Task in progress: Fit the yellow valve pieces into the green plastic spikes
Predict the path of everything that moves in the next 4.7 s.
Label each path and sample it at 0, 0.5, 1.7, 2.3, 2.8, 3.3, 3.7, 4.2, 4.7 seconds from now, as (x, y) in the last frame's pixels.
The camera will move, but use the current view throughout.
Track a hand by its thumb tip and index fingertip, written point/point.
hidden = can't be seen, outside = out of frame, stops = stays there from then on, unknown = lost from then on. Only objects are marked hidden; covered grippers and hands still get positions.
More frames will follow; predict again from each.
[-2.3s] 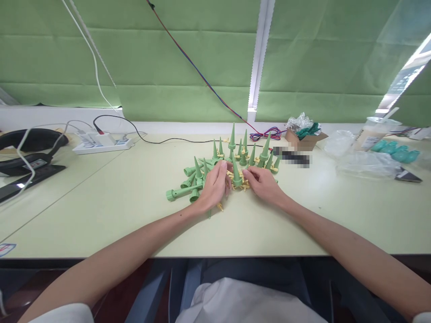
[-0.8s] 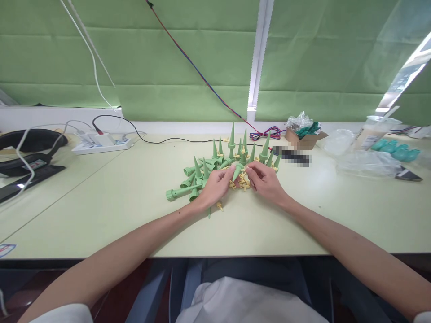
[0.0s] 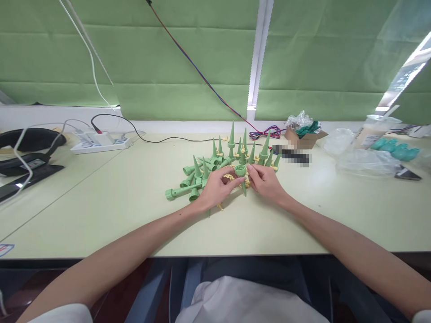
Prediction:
green plastic spike: (242, 175) (243, 166) (241, 175) (243, 168) (242, 167) (239, 170) (241, 171) (242, 173) (242, 176)
left hand: (245, 178)/(235, 184) (243, 173)/(238, 179) (245, 178)/(237, 184) (240, 171)/(233, 181) (236, 167)/(231, 182) (236, 165)/(236, 190) (240, 167)/(240, 187) (241, 169)/(239, 184) (246, 177)/(238, 184)

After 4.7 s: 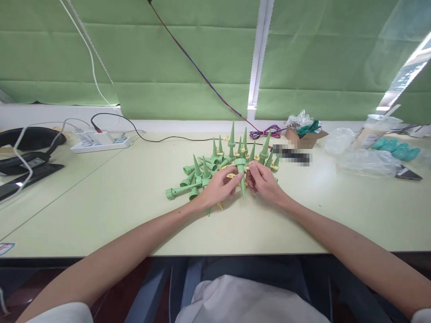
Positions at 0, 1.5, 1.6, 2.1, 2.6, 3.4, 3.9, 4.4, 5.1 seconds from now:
green plastic spike: (242, 176) (237, 172) (238, 172) (242, 171) (242, 166) (239, 170) (242, 177) stops
left hand: (246, 177)/(238, 183) (235, 162)/(235, 188) (235, 163)/(234, 186) (246, 176)/(247, 171) (237, 166)/(236, 179) (239, 165)/(237, 185) (245, 173)/(237, 183) (242, 168)/(239, 175) (235, 164)/(233, 181)

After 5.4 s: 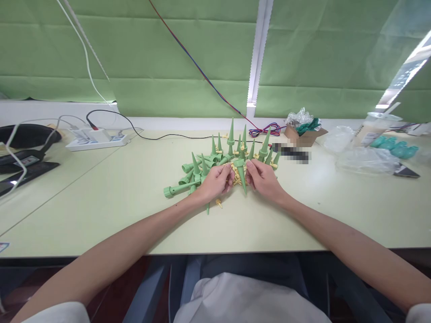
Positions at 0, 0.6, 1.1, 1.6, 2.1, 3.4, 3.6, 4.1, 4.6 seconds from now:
left hand: (234, 163)/(233, 181) (234, 161)/(235, 175) (232, 158)/(233, 178) (237, 164)/(233, 174) (237, 170)/(240, 167) (234, 175)/(239, 165) (235, 176)/(238, 165) (234, 179)/(238, 165) (234, 181)/(238, 166)
right hand: (247, 162)/(251, 178) (247, 162)/(251, 177) (243, 166)/(248, 180) stops

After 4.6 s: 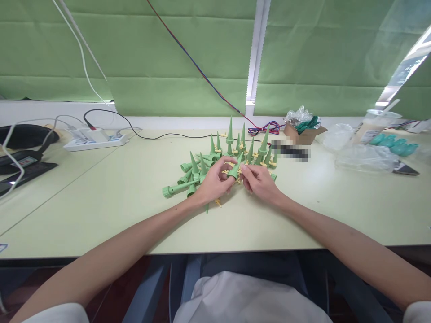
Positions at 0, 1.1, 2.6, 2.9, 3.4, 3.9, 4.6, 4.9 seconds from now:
green plastic spike: (235, 170) (239, 164) (231, 170) (232, 173) (233, 175) (235, 177) (238, 180) (238, 181)
left hand: (233, 180)/(237, 165) (237, 176)/(236, 159) (236, 161)/(231, 161) (236, 163)/(233, 162) (236, 165)/(234, 163) (237, 167)/(235, 164) (241, 174)/(239, 167) (243, 177)/(240, 168)
right hand: (241, 166)/(245, 184) (248, 158)/(248, 175) (237, 172)/(237, 175) (238, 172)/(236, 175) (238, 172)/(237, 177) (239, 170)/(240, 179) (240, 167)/(248, 182) (241, 166)/(250, 183)

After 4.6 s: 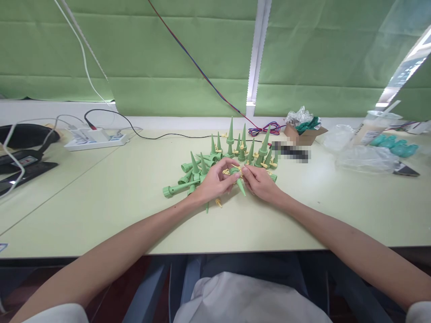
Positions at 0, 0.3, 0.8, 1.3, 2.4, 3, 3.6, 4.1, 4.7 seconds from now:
green plastic spike: (238, 180) (239, 181) (241, 183) (239, 181) (237, 165) (232, 170) (234, 170) stops
left hand: (242, 174)/(239, 167) (243, 178)/(241, 168) (245, 182)/(242, 169) (242, 180)/(242, 169) (236, 167)/(231, 161) (235, 174)/(235, 166) (235, 177)/(237, 165) stops
right hand: (241, 167)/(249, 182) (242, 166)/(251, 184) (242, 167)/(253, 185) (243, 164)/(250, 184) (246, 163)/(248, 176) (240, 168)/(243, 177) (240, 170)/(240, 176) (240, 170)/(242, 180) (243, 165)/(247, 185)

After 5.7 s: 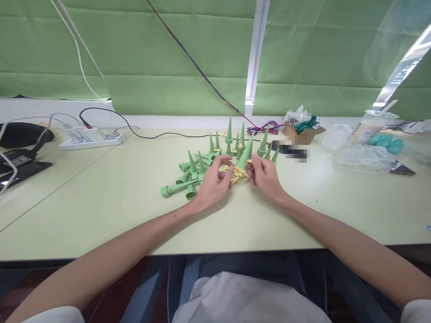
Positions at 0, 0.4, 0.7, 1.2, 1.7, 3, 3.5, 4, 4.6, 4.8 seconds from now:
green plastic spike: (243, 159) (237, 163) (231, 167) (230, 171) (234, 176) (239, 182) (236, 164) (230, 167) stops
yellow valve piece: (250, 161) (243, 164) (238, 169) (238, 169) (238, 169) (241, 172) (243, 163) (240, 166) stops
left hand: (236, 167)/(234, 161) (232, 158)/(232, 164) (231, 157)/(230, 165) (236, 163)/(229, 164) (237, 167)/(232, 164) (243, 178)/(238, 165) (232, 160)/(230, 161) (236, 166)/(232, 165) (235, 172)/(236, 164) (233, 173)/(235, 163)
right hand: (254, 154)/(251, 172) (245, 161)/(247, 175) (239, 168)/(242, 179) (237, 171)/(238, 178) (239, 168)/(244, 181) (240, 165)/(249, 185) (244, 161)/(246, 176) (238, 168)/(240, 175) (237, 171)/(238, 176) (237, 171)/(237, 176)

